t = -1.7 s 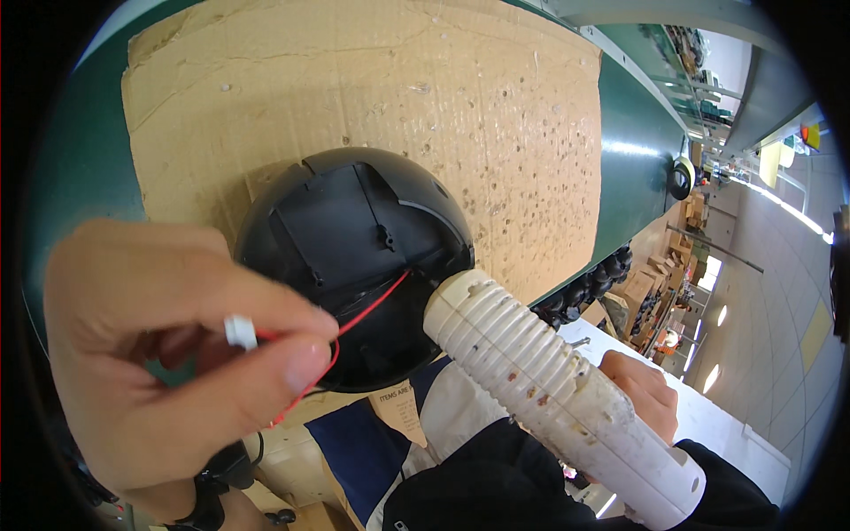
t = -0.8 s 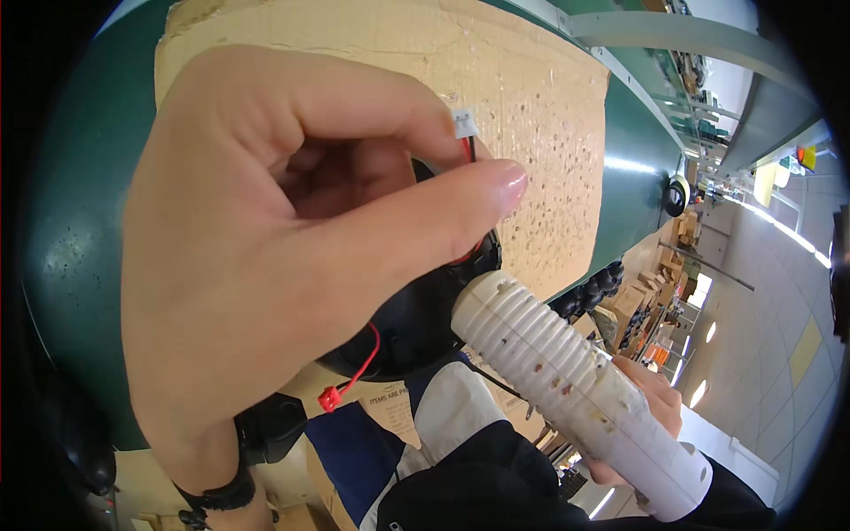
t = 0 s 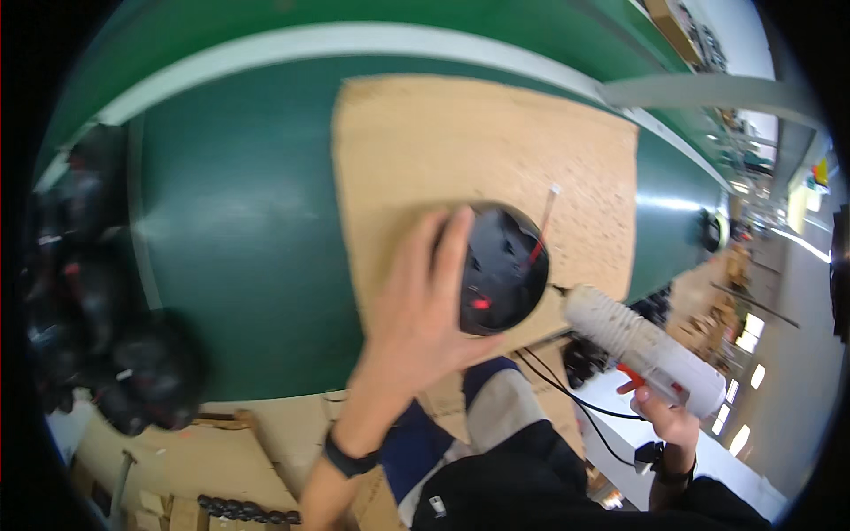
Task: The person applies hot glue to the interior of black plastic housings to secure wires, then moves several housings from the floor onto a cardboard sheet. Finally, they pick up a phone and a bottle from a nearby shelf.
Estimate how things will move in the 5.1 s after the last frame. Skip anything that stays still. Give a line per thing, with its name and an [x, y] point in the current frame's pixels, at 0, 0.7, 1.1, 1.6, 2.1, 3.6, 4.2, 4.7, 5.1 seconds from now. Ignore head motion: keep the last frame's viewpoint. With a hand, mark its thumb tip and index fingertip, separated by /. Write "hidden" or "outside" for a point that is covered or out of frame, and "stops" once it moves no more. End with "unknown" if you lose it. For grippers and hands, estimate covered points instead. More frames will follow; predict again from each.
black plastic housing with wires: [486, 268] [293, 230] [296, 227] [304, 219] stops
white hot glue gun: [647, 352] [652, 411] [726, 442] [575, 306] [521, 227] [544, 243] [662, 309] [523, 235] [609, 298]
long translucent glue stick: hidden hidden hidden hidden hidden hidden [534, 427] [325, 457] [510, 487]
left hand: [481, 338]/[454, 220] [310, 275]/[208, 211] [295, 263]/[211, 211] [284, 347]/[248, 294] [284, 352]/[267, 304] unknown
right hand: [627, 387]/[625, 363] [596, 432]/[592, 404] [644, 453]/[641, 420] [559, 329]/[562, 302] [514, 268]/[533, 227] [544, 310]/[551, 282] [498, 444]/[460, 447] [513, 290]/[526, 239] [593, 343]/[607, 292]

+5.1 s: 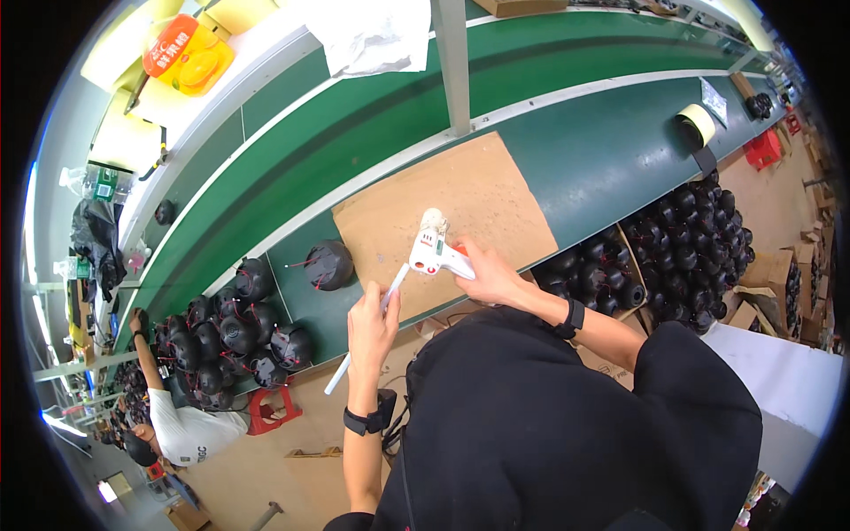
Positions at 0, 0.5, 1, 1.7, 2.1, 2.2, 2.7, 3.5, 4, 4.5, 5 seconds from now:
white hot glue gun: [433, 247] [430, 237] [418, 245] [414, 248] [438, 221] [445, 212] [464, 216] [467, 212] [466, 207] [469, 221] [468, 223]
long translucent glue stick: [367, 328] [367, 333] [346, 343] [377, 300] [395, 254] [409, 191] [551, 154] [563, 179] [560, 197] [544, 192] [517, 234]
left hand: [395, 294]/[384, 298] [394, 293]/[386, 297] [387, 294]/[377, 298] [395, 285]/[393, 290] [307, 295]/[332, 282] [312, 294]/[338, 289] [369, 344]/[349, 318] [372, 343]/[350, 318] [374, 343]/[352, 318] [379, 345]/[355, 320] [357, 265]/[302, 255]
right hand: [461, 275]/[456, 244] [457, 271]/[458, 240] [449, 272]/[444, 243] [446, 268]/[434, 236] [456, 248]/[455, 221] [464, 244]/[464, 227] [471, 255]/[465, 239] [476, 253]/[469, 236] [476, 245]/[472, 243] [473, 233]/[470, 235] [532, 250]/[533, 254]

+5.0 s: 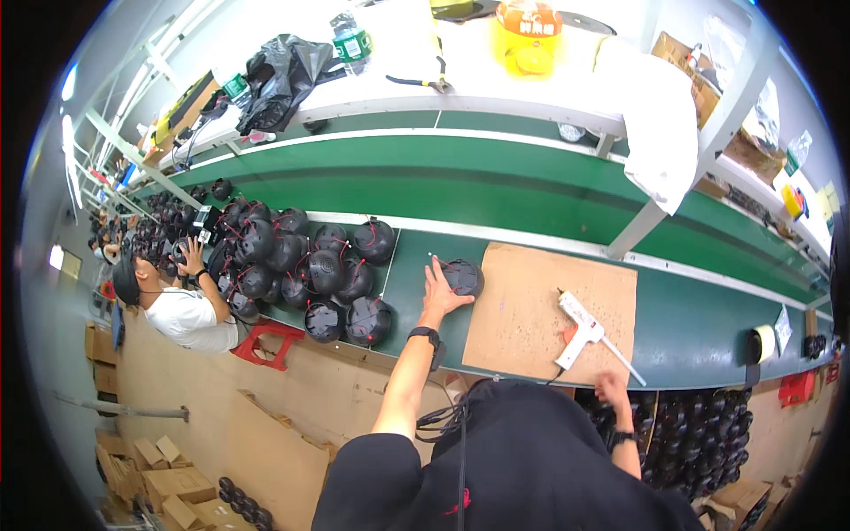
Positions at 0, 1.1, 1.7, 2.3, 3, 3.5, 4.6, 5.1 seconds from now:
black plastic housing with wires: [461, 280] [399, 508] [371, 520] outside [282, 530] [291, 529] stops
large flat cardboard sheet: [275, 465] [275, 465] [275, 465] [275, 465] [275, 465] [275, 465] [310, 484] [304, 486]
left hand: [469, 298]/[429, 256] [415, 504]/[386, 512] [377, 516]/[369, 528] outside [285, 526]/outside outside outside/[327, 530] outside/[335, 530]
right hand: [599, 375]/[596, 378] [499, 403]/[500, 405] [357, 417]/[364, 415] [260, 437]/[265, 438] outside [348, 519]/[354, 516] [325, 455]/[335, 457] [336, 457]/[347, 455]

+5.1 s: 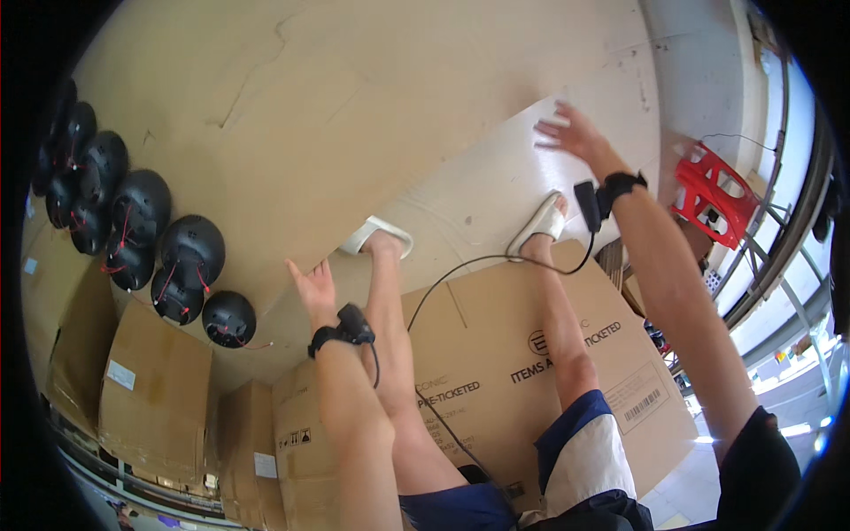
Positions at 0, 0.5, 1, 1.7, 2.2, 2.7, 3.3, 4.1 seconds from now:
large flat cardboard sheet: [292, 100] [757, 215] stops
left hand: [285, 261]/[300, 251] [325, 324]/[321, 311] [427, 464]/[414, 450] [583, 316]/[570, 301] [715, 202]/[702, 185] [783, 188]/[771, 178] [786, 97]/[764, 75] [756, 276]/[737, 251]
right hand: [555, 101]/[551, 109] [581, 305]/[569, 296] [708, 325]/[700, 319] [719, 317]/[716, 315] [746, 317]/[746, 319] [699, 342]/[697, 336] [674, 293]/[664, 282] [690, 407]/[688, 405]

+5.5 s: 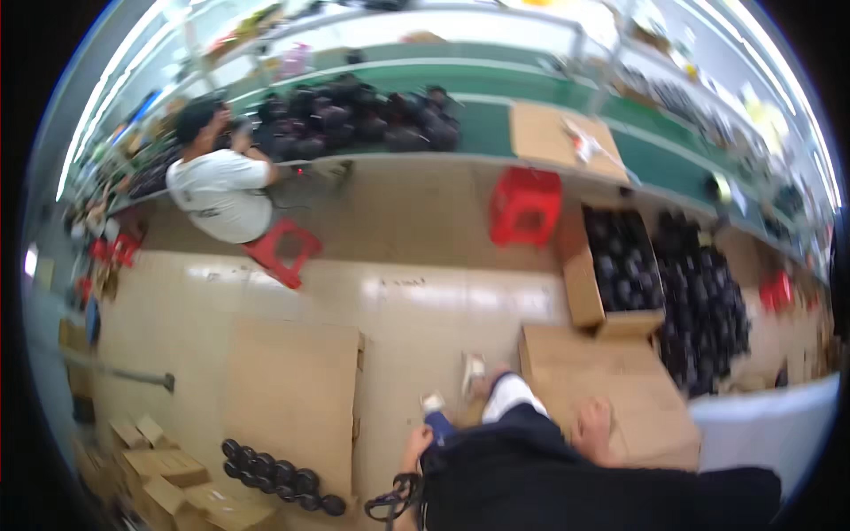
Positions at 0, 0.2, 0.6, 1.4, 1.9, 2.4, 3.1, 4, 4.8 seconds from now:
left hand: [438, 438]/[439, 434] [341, 394]/[343, 391] [346, 358]/[345, 362] [404, 479]/[405, 479] [429, 426]/[431, 424] stops

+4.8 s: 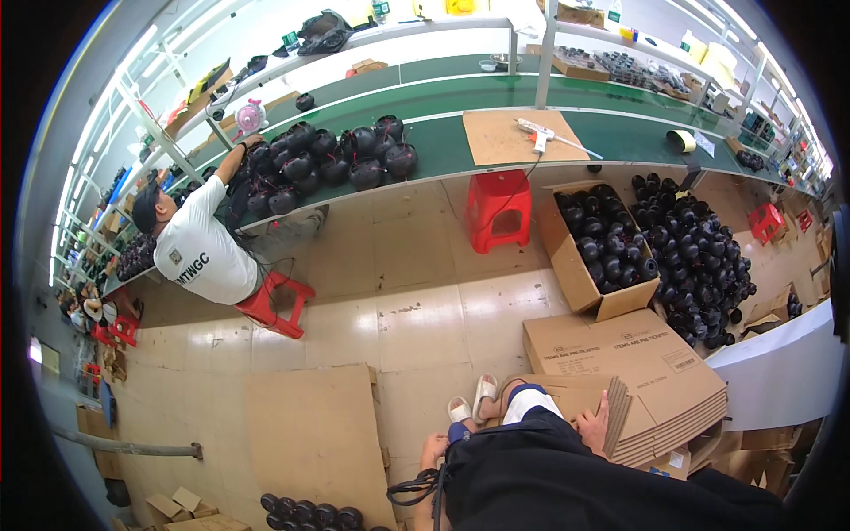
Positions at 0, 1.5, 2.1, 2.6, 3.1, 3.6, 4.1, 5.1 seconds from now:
left hand: [450, 437]/[448, 437] [449, 437]/[445, 436] [447, 436]/[445, 435] [448, 437]/[445, 436] [447, 437]/[444, 436] [446, 439]/[447, 437] [455, 433]/[456, 433] [425, 391]/[424, 393]
right hand: [574, 424]/[575, 418] [569, 419]/[578, 417] [568, 420]/[579, 422] [574, 419]/[580, 418] [569, 420]/[579, 422] [571, 422]/[575, 423] [583, 417]/[587, 418] [580, 387]/[579, 379]

